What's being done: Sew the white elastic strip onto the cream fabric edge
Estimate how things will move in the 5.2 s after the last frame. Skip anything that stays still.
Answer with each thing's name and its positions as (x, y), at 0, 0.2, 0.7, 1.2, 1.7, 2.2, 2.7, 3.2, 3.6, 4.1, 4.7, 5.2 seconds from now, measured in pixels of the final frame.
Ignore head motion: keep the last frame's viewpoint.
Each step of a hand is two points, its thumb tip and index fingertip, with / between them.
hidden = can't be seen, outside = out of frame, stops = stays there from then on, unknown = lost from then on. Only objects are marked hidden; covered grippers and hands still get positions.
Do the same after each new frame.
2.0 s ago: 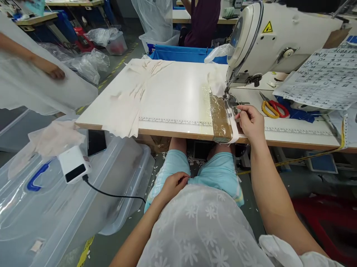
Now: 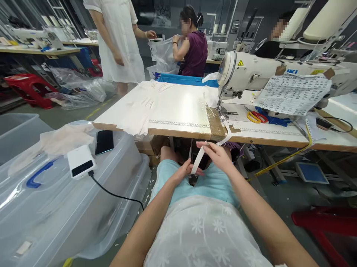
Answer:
white elastic strip: (199, 157) (209, 152) (208, 150) (210, 113) (208, 80) (238, 73) (247, 80) (248, 91) (216, 155) (211, 126) (223, 108) (223, 104)
wooden-handled awl: (208, 144) (228, 129) (234, 136) (242, 102) outside outside outside (309, 12) (241, 130) (233, 108) (250, 67) (257, 60)
left hand: (192, 157)/(202, 173) (197, 169)/(202, 179) (203, 172)/(205, 169) (236, 92)/(238, 87) (193, 129)/(213, 144) (197, 164)/(200, 175) (201, 171)/(199, 179) (200, 169)/(199, 177) (208, 158)/(210, 156) (205, 128)/(217, 131) (201, 167)/(202, 179) (194, 159)/(201, 175)
right hand: (203, 147)/(198, 144) (221, 129)/(216, 127) (229, 138)/(225, 133) (216, 136)/(202, 134) outside outside outside (301, 9)/outside (234, 132)/(230, 133) (218, 108)/(217, 113) (233, 66)/(237, 69) (246, 57)/(244, 55)

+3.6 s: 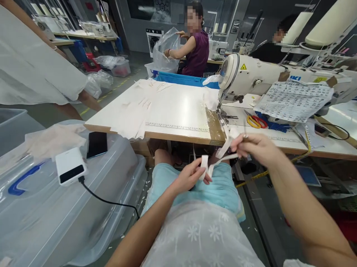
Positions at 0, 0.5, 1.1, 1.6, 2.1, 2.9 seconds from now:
white elastic strip: (215, 162) (216, 131) (226, 113) (226, 109) (241, 102) (236, 122)
wooden-handled awl: (245, 141) (238, 118) (257, 74) (264, 66) (285, 61) (271, 94)
left hand: (207, 167)/(210, 163) (207, 137)/(218, 140) (199, 172)/(200, 184) (192, 164)/(199, 180) (191, 163)/(199, 177) (198, 167)/(199, 170)
right hand: (237, 142)/(233, 143) (222, 118)/(220, 122) (239, 71)/(242, 75) (253, 62)/(251, 61) (275, 53)/(275, 48) (261, 86)/(258, 87)

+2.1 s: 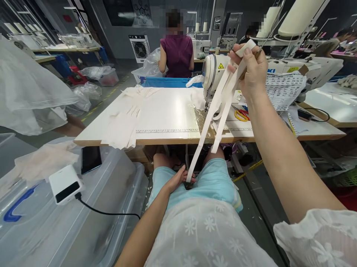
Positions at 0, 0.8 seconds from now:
white elastic strip: (221, 100) (219, 119)
wooden-handled awl: (254, 58) (244, 90)
right hand: (244, 51)/(243, 47) (236, 83)/(232, 85)

